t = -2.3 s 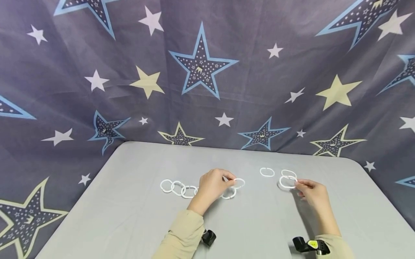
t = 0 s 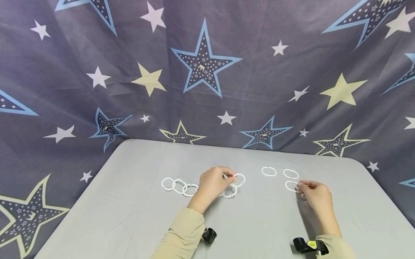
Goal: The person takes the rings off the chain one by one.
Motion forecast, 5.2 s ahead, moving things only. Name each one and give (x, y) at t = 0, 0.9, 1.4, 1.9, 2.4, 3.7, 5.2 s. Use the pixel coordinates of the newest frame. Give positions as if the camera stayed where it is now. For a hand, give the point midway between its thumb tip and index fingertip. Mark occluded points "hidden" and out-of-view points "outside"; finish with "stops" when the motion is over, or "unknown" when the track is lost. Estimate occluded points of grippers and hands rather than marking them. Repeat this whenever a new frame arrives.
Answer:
white plastic ring: (238, 180) (237, 179) (237, 179) (235, 181) (233, 181) (232, 178) (222, 186)
white plastic ring chain: (189, 189) (189, 189) (188, 189) (185, 189) (184, 188) (181, 188) (174, 187)
left hand: (232, 177) (232, 176) (232, 176) (230, 175) (227, 175) (229, 173) (217, 184)
right hand: (295, 182) (283, 179) (275, 177) (261, 178) (249, 179) (223, 182) (222, 182)

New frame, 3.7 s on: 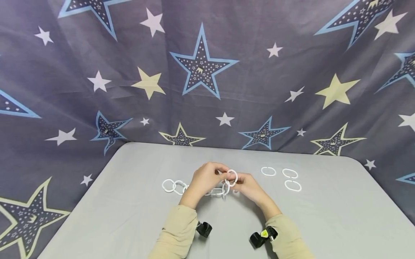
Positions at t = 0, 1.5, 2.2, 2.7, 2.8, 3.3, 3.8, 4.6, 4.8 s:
white plastic ring: (231, 178) (222, 186) (218, 188) (218, 192) (219, 192) (217, 192) (217, 192) (211, 186) (209, 181)
white plastic ring chain: (182, 189) (174, 188) (171, 187) (171, 187) (171, 186) (171, 187) (171, 186) (195, 193) (193, 193)
left hand: (228, 173) (216, 184) (213, 185) (212, 192) (212, 193) (212, 196) (212, 196) (208, 182) (206, 177)

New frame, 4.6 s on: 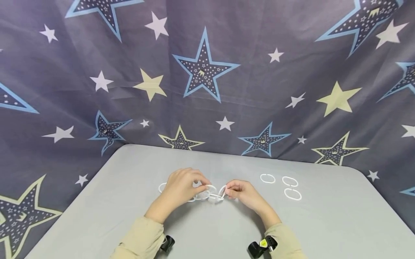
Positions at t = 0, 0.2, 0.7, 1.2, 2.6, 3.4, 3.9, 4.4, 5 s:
white plastic ring: (209, 190) (207, 185) (209, 176) (217, 168) (241, 171) (245, 173) stops
white plastic ring chain: (193, 197) (190, 197) (189, 195) (194, 196) (202, 196) (205, 195) (196, 195) (196, 195) (190, 194)
left hand: (206, 185) (204, 180) (210, 173) (217, 164) (238, 169) (241, 170) (231, 166) (227, 167) (215, 174)

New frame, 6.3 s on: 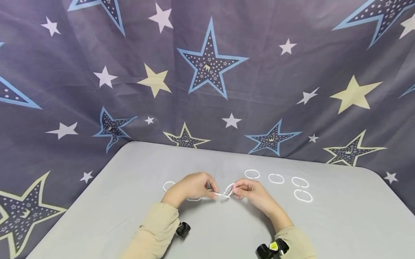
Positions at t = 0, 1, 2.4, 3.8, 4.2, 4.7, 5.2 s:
white plastic ring: (229, 190) (225, 189) (228, 187) (253, 181) (264, 182) (275, 184) (280, 188)
left hand: (213, 195) (216, 190) (216, 189) (215, 186) stops
right hand: (229, 189) (226, 188) (229, 184) (252, 177) (264, 177) (271, 178) (276, 182)

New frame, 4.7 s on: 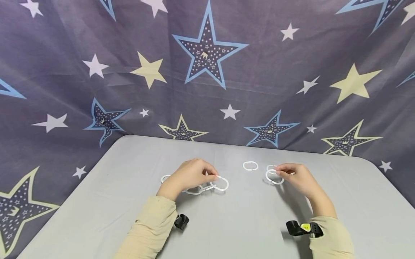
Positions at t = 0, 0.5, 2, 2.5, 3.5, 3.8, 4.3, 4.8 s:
white plastic ring: (220, 183) (220, 184) (220, 183) (218, 181) (213, 178) (212, 176) stops
left hand: (214, 178) (214, 178) (214, 177) (212, 175) (207, 171) (206, 170) stops
right hand: (271, 170) (275, 174) (272, 172) (259, 169) (226, 176) (218, 177) (208, 182) (207, 181)

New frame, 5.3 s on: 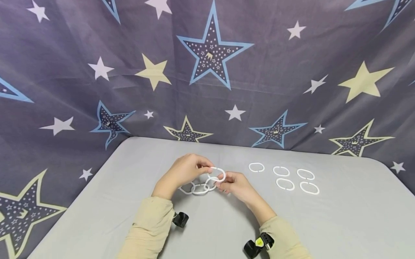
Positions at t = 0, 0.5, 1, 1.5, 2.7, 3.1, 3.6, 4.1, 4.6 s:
white plastic ring: (217, 174) (214, 174) (212, 175) (210, 177) (208, 180) (207, 181) (201, 181) (202, 176) (207, 169)
left hand: (210, 169) (208, 168) (205, 169) (205, 173) (200, 182) (200, 182) (198, 180) (200, 172) (203, 163)

